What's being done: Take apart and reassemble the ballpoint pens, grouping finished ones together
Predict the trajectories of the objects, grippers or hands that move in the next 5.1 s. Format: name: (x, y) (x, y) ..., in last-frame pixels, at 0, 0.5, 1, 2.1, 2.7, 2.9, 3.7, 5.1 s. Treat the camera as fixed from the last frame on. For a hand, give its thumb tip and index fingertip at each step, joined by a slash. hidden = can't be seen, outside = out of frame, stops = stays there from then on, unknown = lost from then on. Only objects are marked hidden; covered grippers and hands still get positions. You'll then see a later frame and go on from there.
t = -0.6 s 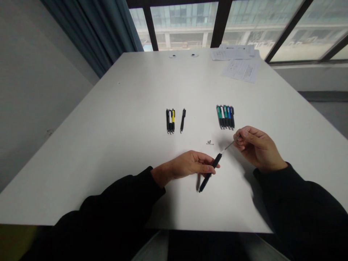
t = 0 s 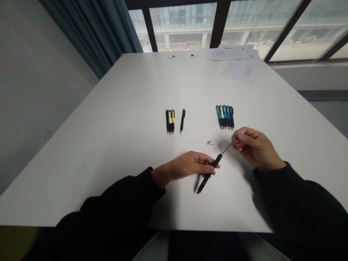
thin ink refill: (231, 145) (223, 150) (221, 153) hidden hidden hidden hidden hidden
small pen spring: (210, 144) (210, 144) (210, 144) (223, 148) (223, 148) (223, 148) (222, 151) hidden
right hand: (237, 135)/(239, 138) (224, 152)/(221, 149) (221, 152)/(221, 154) (227, 149)/(227, 147) (227, 147)/(227, 146) (226, 147)/(226, 146) (222, 150)/(221, 146) (209, 148)/(205, 148)

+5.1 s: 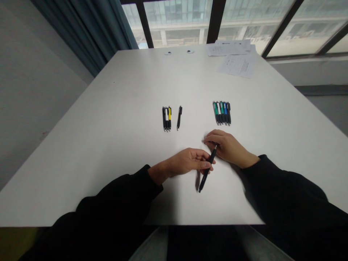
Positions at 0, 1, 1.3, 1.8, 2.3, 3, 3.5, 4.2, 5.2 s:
black ballpoint pen: (208, 170) (207, 170) (207, 170) (207, 172) (207, 171) (207, 170) (206, 171) (207, 144) (216, 162)
silver pen tip cone: (206, 139) (218, 145) (220, 142) (218, 148) (218, 151) (220, 151) hidden hidden hidden
left hand: (215, 167)/(215, 165) (214, 166)/(215, 165) (214, 167)/(215, 165) (214, 169)/(215, 167) (215, 168)/(214, 166) (214, 168)/(212, 166) (214, 170)/(212, 166) (204, 143)/(202, 142) (218, 177)/(217, 173)
right hand: (206, 144)/(202, 144) (219, 149)/(215, 140) (221, 144)/(218, 136) (216, 152)/(214, 148) (216, 148)/(217, 151) (219, 142)/(216, 152) (214, 152)/(227, 158) (214, 151)/(219, 146) (220, 137)/(218, 149)

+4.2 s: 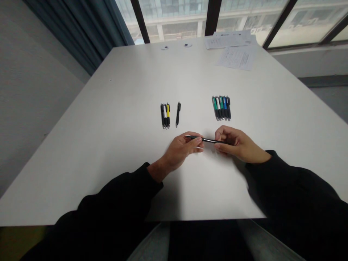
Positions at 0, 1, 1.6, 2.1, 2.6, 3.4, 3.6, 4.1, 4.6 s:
black ballpoint pen: (206, 140) (215, 158) (207, 143) (202, 127) (210, 111) (213, 107) stops
black ballpoint pen: (178, 114) (178, 114) (178, 114) (178, 114) (178, 114) (178, 114) (178, 114) (178, 114) (198, 131)
left hand: (203, 140)/(201, 139) (218, 174)/(217, 169) (213, 156)/(208, 155) (206, 139)/(200, 142) (211, 146)/(203, 146) (212, 149)/(204, 149) (210, 148)/(203, 148) (179, 129)/(174, 129) (182, 133)/(182, 134)
right hand: (213, 147)/(219, 142) (219, 133)/(217, 145) (211, 137)/(214, 147) (207, 144)/(211, 148) (210, 122)/(215, 125) (213, 118)/(217, 123) (211, 119)/(216, 125) (208, 126)/(215, 131) (214, 125)/(214, 127)

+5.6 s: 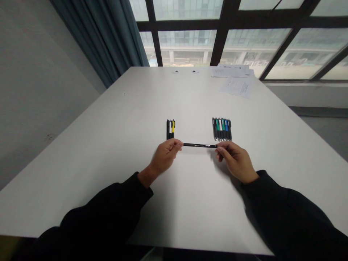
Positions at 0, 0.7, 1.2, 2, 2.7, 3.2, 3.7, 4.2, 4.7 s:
black ballpoint pen: (200, 146) (199, 147) (199, 149) (199, 151) (209, 158) (182, 161) (181, 174) stops
left hand: (182, 143)/(182, 148) (181, 142)/(181, 153) (181, 142)/(178, 157) (181, 143)/(176, 162) (199, 167)/(201, 170) (201, 168)/(192, 163) (202, 174)/(192, 175) (200, 173)/(189, 179) (199, 172)/(187, 178)
right hand: (218, 147)/(216, 148) (218, 147)/(219, 155) (218, 147)/(221, 160) (218, 147)/(223, 162) (223, 142)/(223, 155) (205, 162)/(208, 179) (202, 165)/(206, 179) (202, 167)/(206, 180) (202, 168)/(205, 182)

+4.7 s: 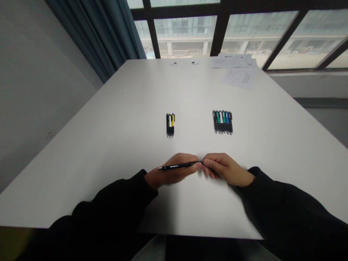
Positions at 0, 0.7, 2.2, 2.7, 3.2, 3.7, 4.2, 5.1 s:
black ballpoint pen: (181, 165) (180, 163) (182, 154) (181, 154) (176, 152) (176, 151) (176, 151) (173, 148)
silver pen tip cone: (203, 162) (203, 160) (205, 157) (203, 159) (206, 158) (209, 149) stops
left hand: (200, 165)/(188, 171) (200, 163)/(189, 170) (203, 161)/(200, 156) (202, 162)/(198, 158) (198, 157)/(190, 156) (198, 154)/(191, 154) (198, 154)/(191, 154) (195, 150)/(188, 151)
right hand: (203, 160)/(207, 175) (203, 162)/(202, 164) (204, 162)/(205, 159) (204, 164)/(206, 165) (207, 161)/(207, 159) (211, 153)/(207, 150) (206, 162)/(205, 160) (212, 153)/(212, 155)

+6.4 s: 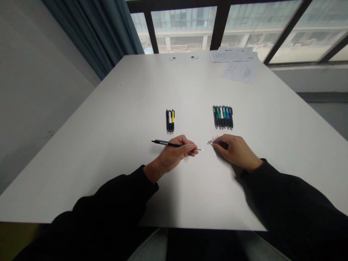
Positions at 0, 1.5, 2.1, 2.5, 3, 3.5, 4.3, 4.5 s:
black ballpoint pen: (173, 144) (173, 143) (177, 144) (178, 144) (187, 145) (207, 148) (209, 145) (209, 144)
thin ink refill: (200, 149) (212, 144) (212, 145) (212, 144) (211, 143) (211, 143) hidden hidden
left hand: (196, 145)/(188, 148) (194, 143)/(187, 145) (196, 145)/(192, 146) (196, 145)/(192, 146) (206, 154)/(202, 150) (198, 151)/(196, 149) (194, 147)/(196, 143) (193, 146)/(194, 143)
right hand: (214, 145)/(213, 145) (222, 147)/(223, 148) (220, 146)/(219, 147) (220, 145)/(220, 146) (206, 155)/(205, 152) (225, 149)/(224, 150) (226, 148)/(226, 147) (226, 148)/(227, 147)

